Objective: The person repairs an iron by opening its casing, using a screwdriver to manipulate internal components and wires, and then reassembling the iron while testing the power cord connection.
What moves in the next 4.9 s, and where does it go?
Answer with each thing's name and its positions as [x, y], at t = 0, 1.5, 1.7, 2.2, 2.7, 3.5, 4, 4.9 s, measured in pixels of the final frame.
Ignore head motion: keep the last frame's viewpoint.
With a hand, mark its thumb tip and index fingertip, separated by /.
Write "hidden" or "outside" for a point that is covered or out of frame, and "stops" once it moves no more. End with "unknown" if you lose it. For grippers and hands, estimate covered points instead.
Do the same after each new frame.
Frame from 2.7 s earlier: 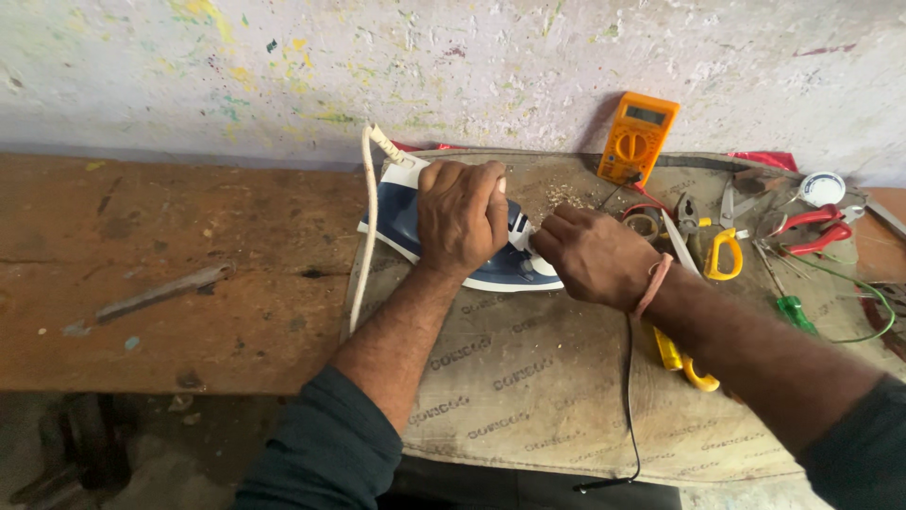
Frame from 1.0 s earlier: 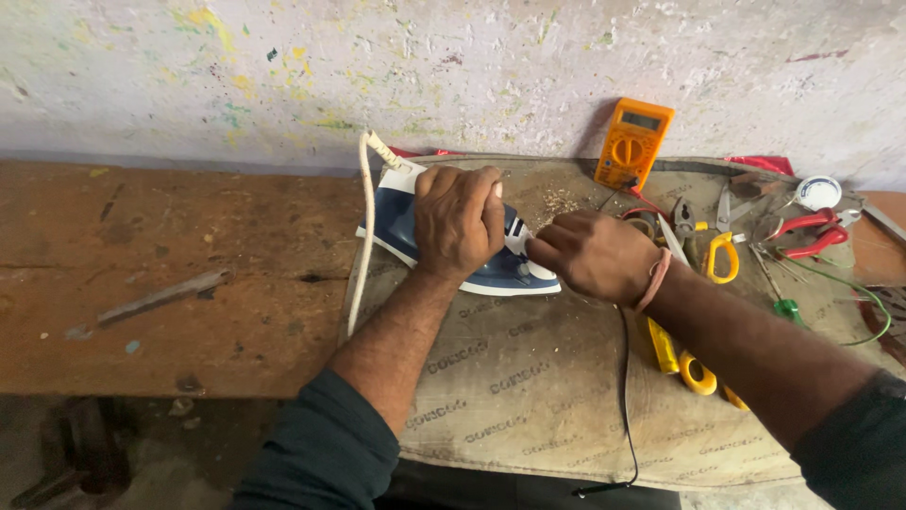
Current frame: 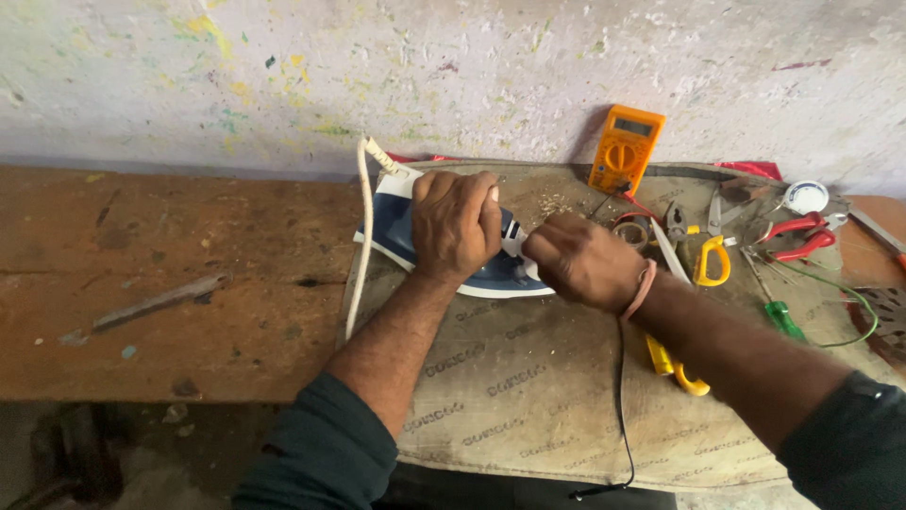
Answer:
blue and white steam iron: [452, 242] [447, 242] [447, 241] [447, 241] [446, 242] [445, 244] [449, 244] [448, 268]
left hand: [493, 189]/[492, 176] [495, 190]/[493, 177] [495, 190]/[494, 177] [496, 191]/[494, 178] [495, 189]/[493, 178] [496, 193]/[494, 180] [494, 195]/[493, 183] [480, 279]/[480, 258]
right hand: [542, 265]/[538, 258] [533, 257]/[535, 251] [527, 256]/[534, 251] [543, 257]/[533, 250] [535, 258]/[538, 252] [551, 267]/[536, 257] [560, 285]/[538, 260] [702, 366]/[720, 355]

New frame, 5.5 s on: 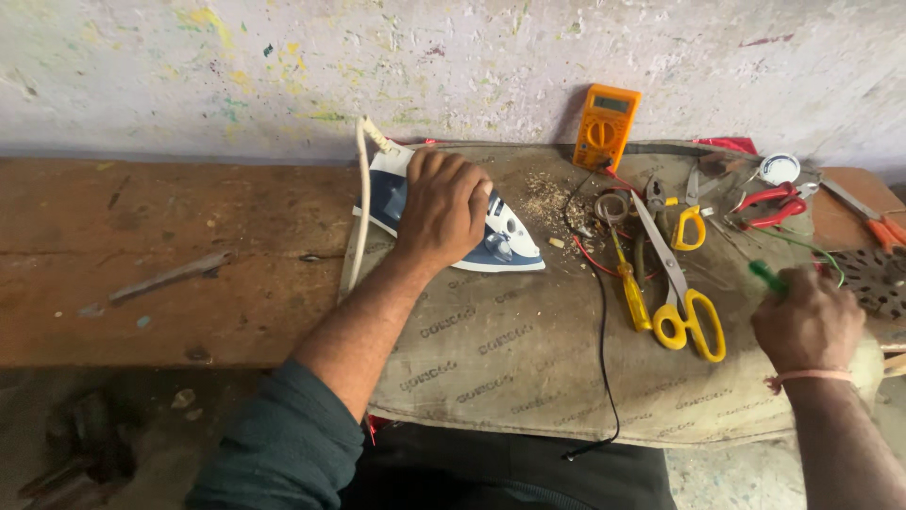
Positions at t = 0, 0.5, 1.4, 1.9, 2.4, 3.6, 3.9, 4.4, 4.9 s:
green-handled screwdriver: [760, 269] [558, 190] [539, 182] [529, 177] [528, 173] [527, 174] [530, 173] [520, 176] [512, 181]
left hand: [486, 185]/[482, 183] [549, 213]/[549, 200] [539, 217]/[525, 206] [531, 206]/[520, 200] [541, 194]/[517, 185] [537, 195]/[530, 171] [539, 198]/[517, 187] [535, 200]/[519, 181] [533, 202]/[511, 190]
right hand: [775, 296]/[783, 287] [586, 173]/[584, 164] [555, 167]/[536, 139] [544, 154]/[522, 113] [530, 149]/[522, 104] [519, 155]/[516, 101] [521, 143]/[545, 107] [516, 156]/[529, 129] [518, 162]/[516, 143]

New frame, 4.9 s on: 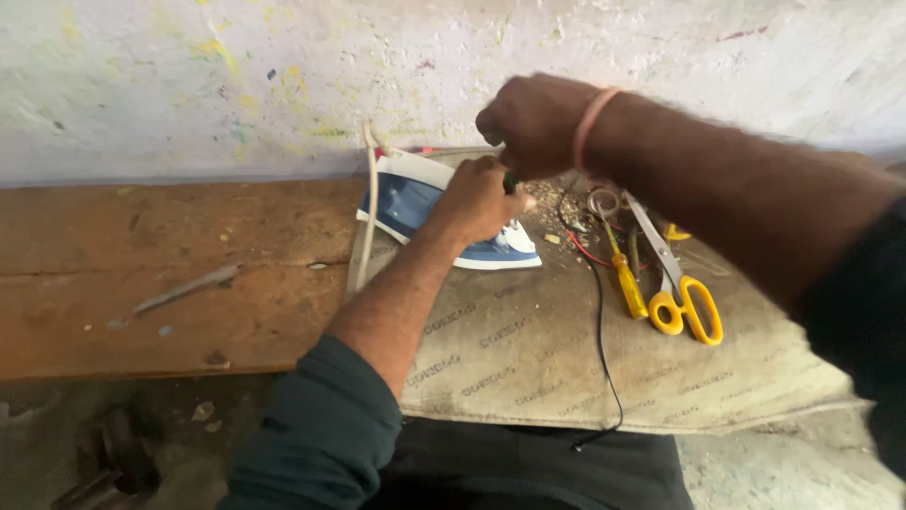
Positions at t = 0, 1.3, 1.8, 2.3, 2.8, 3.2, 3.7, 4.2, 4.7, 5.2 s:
green-handled screwdriver: [511, 178] [531, 154] [537, 158] [529, 161] [528, 192] [534, 192] [541, 191] [534, 196] [540, 188] [528, 196]
left hand: [533, 199]/[512, 189] [545, 178]/[528, 172] [532, 184]/[534, 173] [546, 193]/[534, 181] [528, 193]/[527, 177] [501, 182]/[496, 170] [492, 174]/[488, 174] [488, 178]/[490, 152] [487, 173]/[486, 145] [485, 175]/[484, 142]
right hand: [516, 160]/[513, 142] [526, 56]/[546, 115] [526, 71]/[542, 117] [496, 93]/[553, 116] [503, 172]/[509, 146] [567, 159]/[561, 139] [569, 171]/[567, 137] [567, 189]/[574, 163] [563, 178]/[573, 162] [560, 176]/[558, 154]

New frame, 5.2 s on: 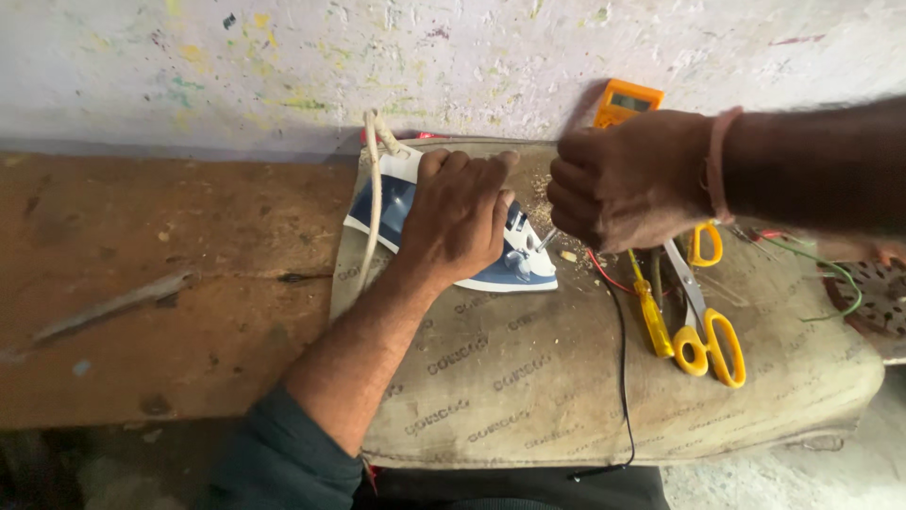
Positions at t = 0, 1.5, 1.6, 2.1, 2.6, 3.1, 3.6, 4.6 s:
blue and white steam iron: [444, 228] [443, 239] [448, 250] [437, 250] [477, 245] [463, 259] [445, 235] [432, 215]
green-handled screwdriver: [558, 227] [676, 352] [667, 356] [661, 362] stops
left hand: [506, 195]/[511, 156] [459, 255]/[469, 231] [455, 274]/[464, 250] [465, 308]/[453, 265] [504, 204]/[486, 220] [480, 187]/[476, 225] [505, 198]/[476, 213] [484, 196]/[483, 150]
right hand: [598, 205]/[603, 182] [678, 358]/[682, 355] [664, 365]/[673, 358] [655, 368]/[668, 361] [651, 369]/[663, 360] stops

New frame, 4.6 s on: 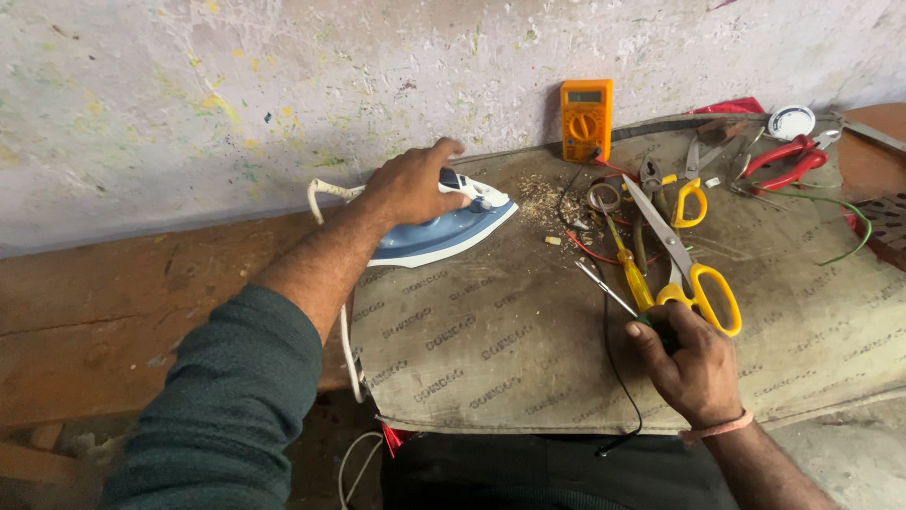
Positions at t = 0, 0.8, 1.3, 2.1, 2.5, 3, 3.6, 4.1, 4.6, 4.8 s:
blue and white steam iron: [425, 222] [431, 223] [432, 221] [426, 224] [430, 222] [428, 224] [422, 219] [424, 233] [467, 222] [462, 209]
left hand: [461, 199]/[457, 164] [467, 174]/[455, 171] [464, 194]/[457, 174] [467, 173]/[449, 168] [485, 229]/[460, 151] [488, 177]/[446, 168] [454, 190]/[424, 171] [453, 193]/[440, 179] [457, 175]/[436, 156] [452, 167]/[422, 149]

